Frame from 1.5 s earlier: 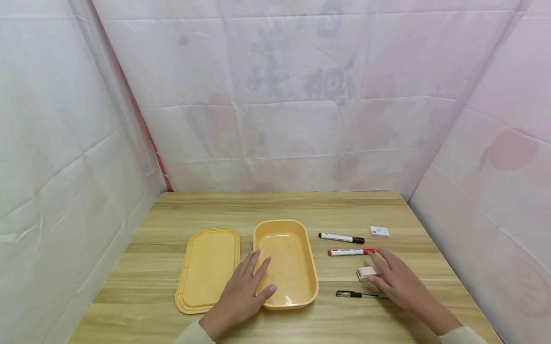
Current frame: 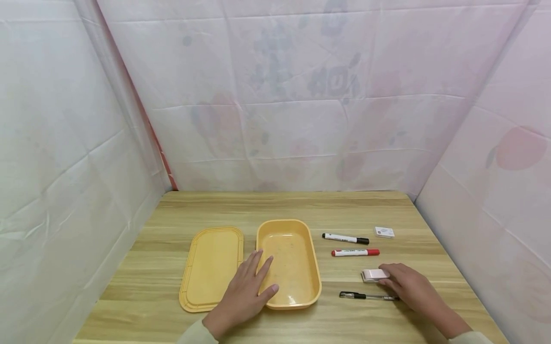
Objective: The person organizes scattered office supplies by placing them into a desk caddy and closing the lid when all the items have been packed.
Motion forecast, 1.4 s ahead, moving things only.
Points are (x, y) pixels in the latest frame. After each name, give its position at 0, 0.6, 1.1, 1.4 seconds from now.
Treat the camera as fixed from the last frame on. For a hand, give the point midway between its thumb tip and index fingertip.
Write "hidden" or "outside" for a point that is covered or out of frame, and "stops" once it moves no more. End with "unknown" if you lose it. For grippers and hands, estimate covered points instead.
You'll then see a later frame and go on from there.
small pink stapler: (374, 275) (374, 274) (371, 266) (367, 260)
right hand: (389, 279) (389, 277) (386, 271) (380, 264)

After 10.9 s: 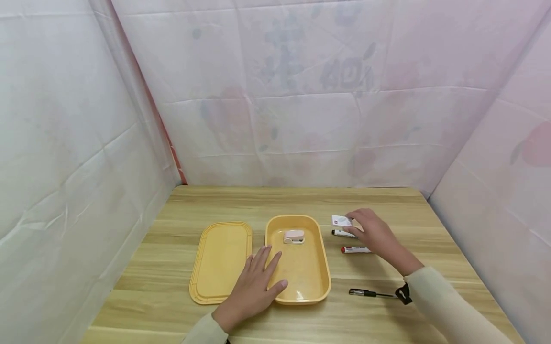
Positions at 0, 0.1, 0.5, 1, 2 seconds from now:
small white staple box: (342, 221) (338, 222) (320, 224) (304, 230) (293, 242)
right hand: (352, 226) (348, 227) (331, 229) (314, 235) (302, 246)

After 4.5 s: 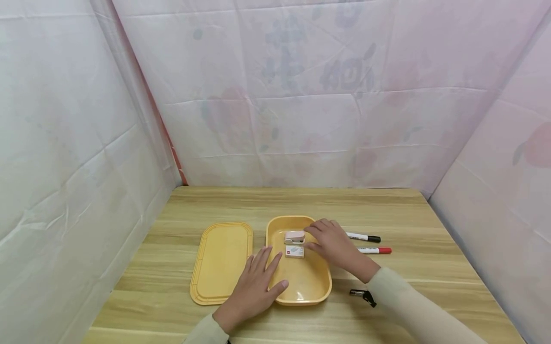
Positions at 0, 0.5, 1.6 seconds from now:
right hand: (310, 241) (330, 236) (373, 238)

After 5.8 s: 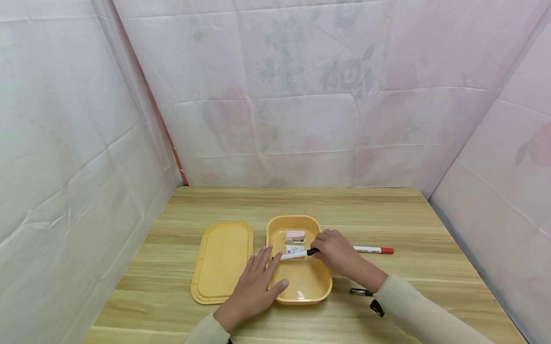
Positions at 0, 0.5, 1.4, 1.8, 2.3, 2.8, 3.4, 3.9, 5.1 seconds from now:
right hand: (318, 258) (318, 261) (317, 257) (325, 247) (344, 246) (364, 248) (387, 255) (392, 257) (392, 255)

